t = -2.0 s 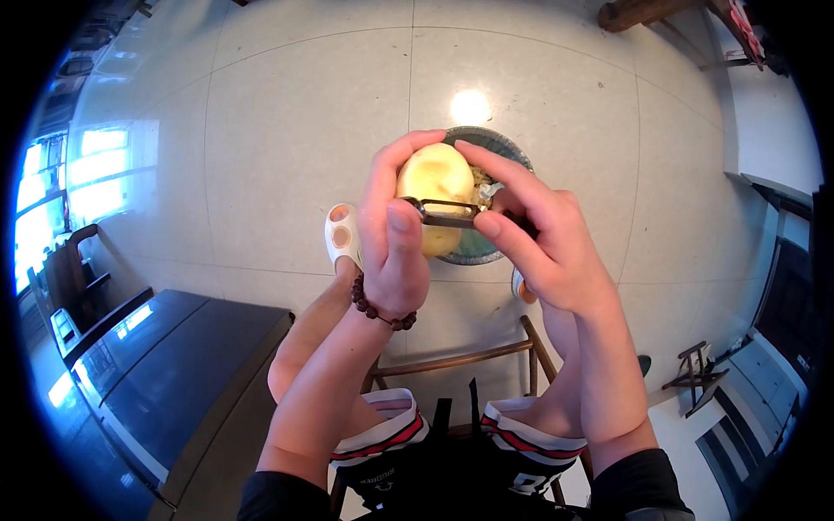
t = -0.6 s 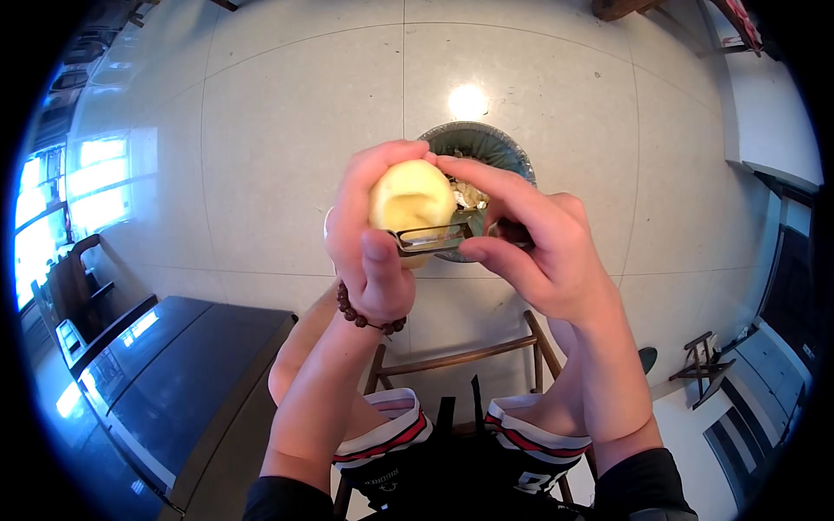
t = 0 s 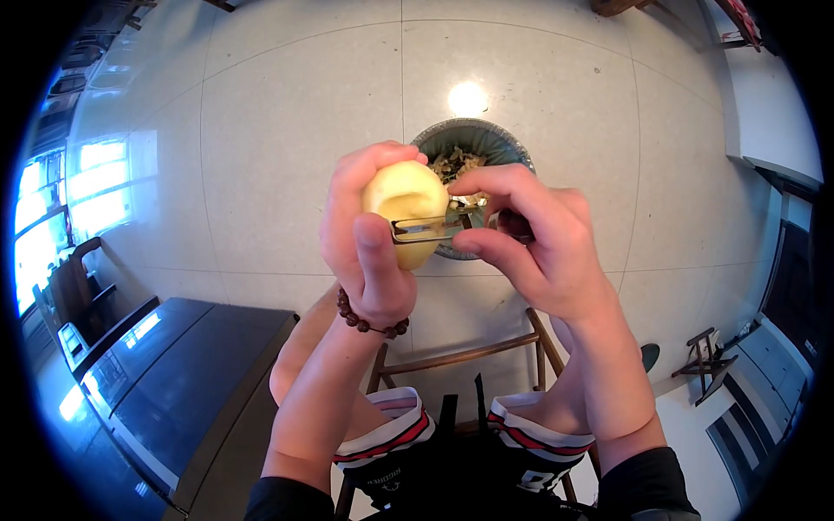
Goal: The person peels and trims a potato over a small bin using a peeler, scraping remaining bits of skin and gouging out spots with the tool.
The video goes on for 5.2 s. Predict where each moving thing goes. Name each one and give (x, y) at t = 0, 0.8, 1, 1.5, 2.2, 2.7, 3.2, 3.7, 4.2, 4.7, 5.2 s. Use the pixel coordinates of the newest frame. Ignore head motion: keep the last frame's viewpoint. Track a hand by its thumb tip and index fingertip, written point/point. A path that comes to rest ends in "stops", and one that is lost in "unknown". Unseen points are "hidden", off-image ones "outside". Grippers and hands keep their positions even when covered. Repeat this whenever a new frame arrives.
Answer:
peeled yellow potato: (407, 210) (427, 216) (429, 215) (441, 223) (437, 226) (414, 212) (423, 201) (415, 199) (408, 201) (409, 206) (408, 208)
metal vegetable peeler: (453, 225) (456, 205) (457, 203) (497, 203) (555, 173) (509, 164) (456, 214) (455, 223) (446, 233) (449, 229) (449, 226)
left hand: (361, 229)/(395, 145) (327, 192)/(423, 147) (317, 190)/(423, 146) (363, 171)/(455, 155) (342, 159)/(460, 163) (320, 170)/(429, 150) (360, 205)/(427, 146) (360, 226)/(409, 139) (349, 247)/(393, 138) (354, 245)/(390, 143) (357, 240)/(388, 145)
right hand: (455, 239)/(463, 189) (447, 222)/(491, 201) (447, 214)/(492, 199) (476, 226)/(462, 182) (501, 214)/(500, 201) (498, 214)/(509, 196) (476, 203)/(455, 149) (469, 224)/(455, 152) (465, 228)/(454, 152) (463, 234)/(450, 156) (452, 237)/(455, 154)

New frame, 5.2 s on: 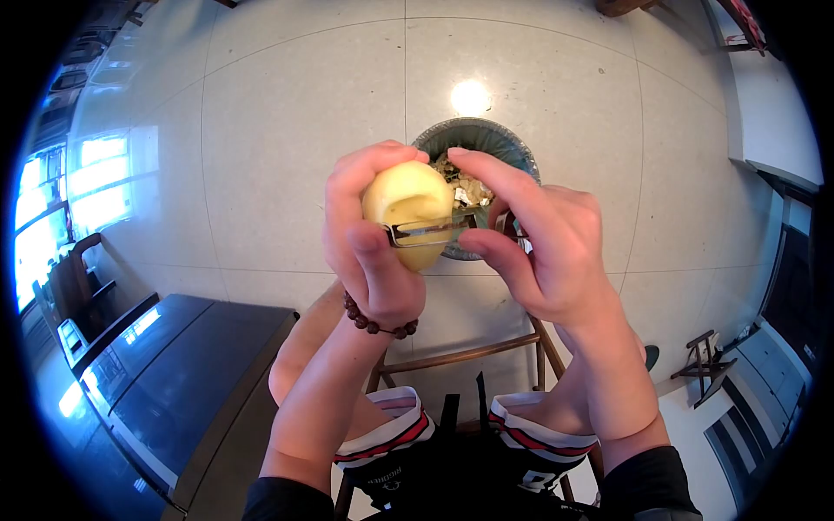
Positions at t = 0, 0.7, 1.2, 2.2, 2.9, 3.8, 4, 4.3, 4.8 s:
peeled yellow potato: (409, 211) (409, 210) (406, 212) (423, 211) (411, 209) (415, 215) (413, 216) (405, 214) (434, 212)
metal vegetable peeler: (451, 229) (450, 232) (449, 227) (449, 205) (439, 214) (439, 227) (436, 228) (432, 222) (529, 137)
left hand: (356, 245)/(389, 145) (350, 250)/(391, 144) (348, 246)/(391, 147) (315, 204)/(416, 152) (279, 216)/(411, 141) (276, 223)/(410, 145) (273, 223)/(408, 150) (283, 218)/(403, 146) (321, 168)/(439, 147)
right hand: (454, 240)/(459, 155) (465, 234)/(454, 157) (441, 241)/(455, 165) (450, 217)/(476, 167) (451, 215)/(456, 153) (437, 232)/(454, 154) (431, 235)/(456, 162) (426, 232)/(458, 165) (494, 174)/(488, 159)

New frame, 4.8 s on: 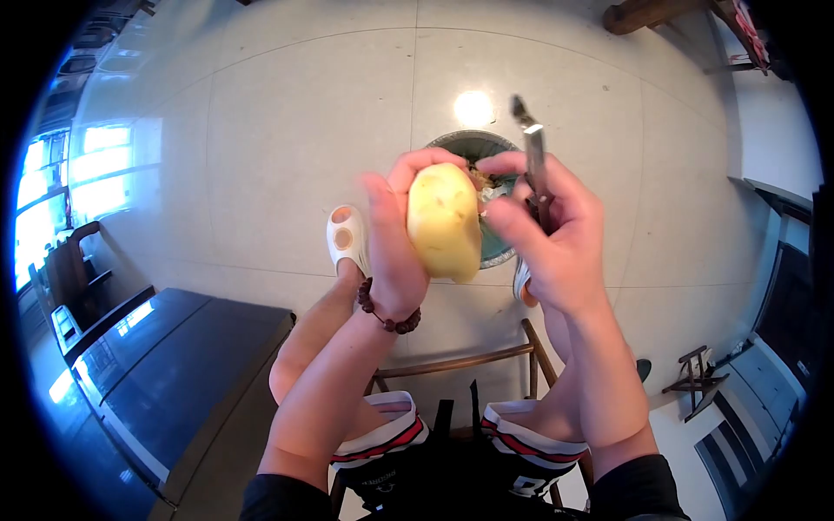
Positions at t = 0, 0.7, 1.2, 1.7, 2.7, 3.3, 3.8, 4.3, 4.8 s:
peeled yellow potato: (443, 221) (448, 233) (456, 253) (462, 262) (424, 248) (451, 283) (446, 268) (443, 271) (428, 255)
metal vegetable peeler: (536, 156) (533, 165) (521, 164) (540, 148) (516, 177) (555, 196) (480, 246) (521, 216) (514, 196)
left hand: (339, 174)/(449, 160) (383, 179)/(468, 180) (423, 198)/(480, 207) (445, 198)/(486, 225) (390, 204)/(438, 191) (429, 244)/(466, 215) (411, 234)/(449, 193) (382, 237)/(450, 192) (385, 224)/(432, 182)
right hand: (502, 189)/(496, 175) (521, 220)/(521, 204) (485, 220)/(479, 200) (493, 199)/(491, 196) (486, 232)/(493, 203) (517, 226)/(514, 224) (503, 272)/(480, 217) (487, 268)/(478, 211) (510, 235)/(505, 202)

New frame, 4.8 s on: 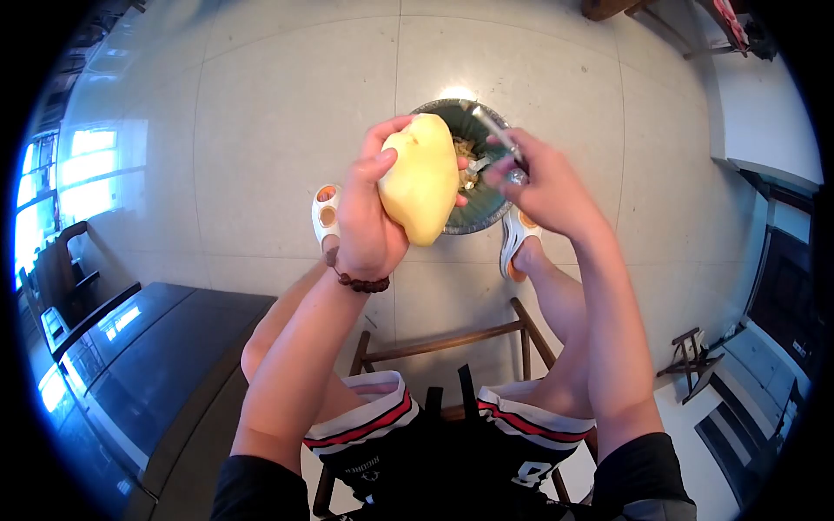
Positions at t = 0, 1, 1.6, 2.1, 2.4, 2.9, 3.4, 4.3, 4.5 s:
peeled yellow potato: (420, 178) (388, 132) (394, 129) (405, 136) (411, 137) (404, 134) (406, 135) stops
metal vegetable peeler: (502, 141) (460, 160) (465, 165) (472, 168) (477, 169) (465, 166) stops
left hand: (377, 140)/(422, 113) (404, 135)/(378, 70) (421, 139)/(383, 70) (426, 144)/(392, 80) (430, 144)/(401, 80) (423, 142)/(388, 78) (421, 138)/(392, 78) stops
right hand: (500, 178)/(493, 147) (475, 184)/(451, 173) (478, 187)/(476, 196) (482, 186)/(485, 200) (488, 184)/(489, 201) (474, 188)/(451, 217) (475, 184)/(469, 186) (469, 189)/(477, 210) (465, 190)/(474, 214)

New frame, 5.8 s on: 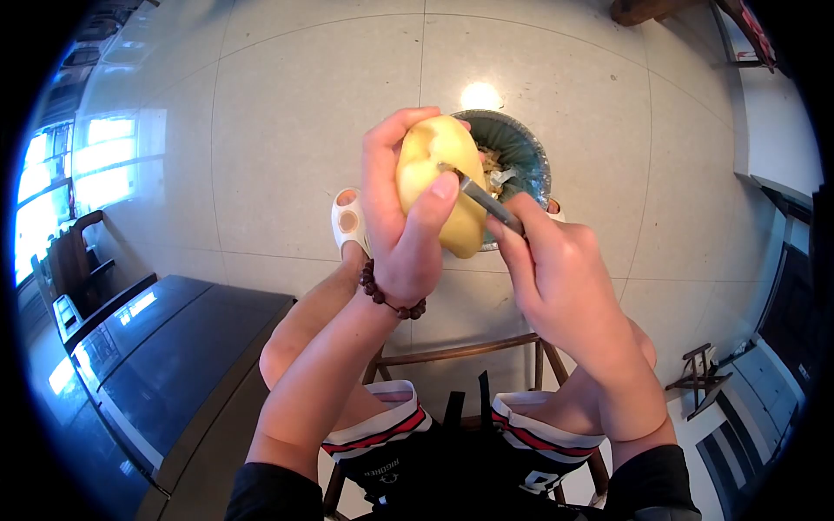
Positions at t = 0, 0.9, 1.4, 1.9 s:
peeled yellow potato: (442, 182) (461, 199) (452, 198) (444, 191)
metal vegetable peeler: (487, 202) (571, 160) (549, 162) (517, 185)
left hand: (446, 175)/(423, 107) (446, 174)/(453, 120) (447, 158)/(455, 127) (478, 164)/(470, 141)
right hand: (491, 236)/(503, 224) (528, 195)/(535, 197) (531, 189)/(543, 197) (518, 209)/(536, 203)

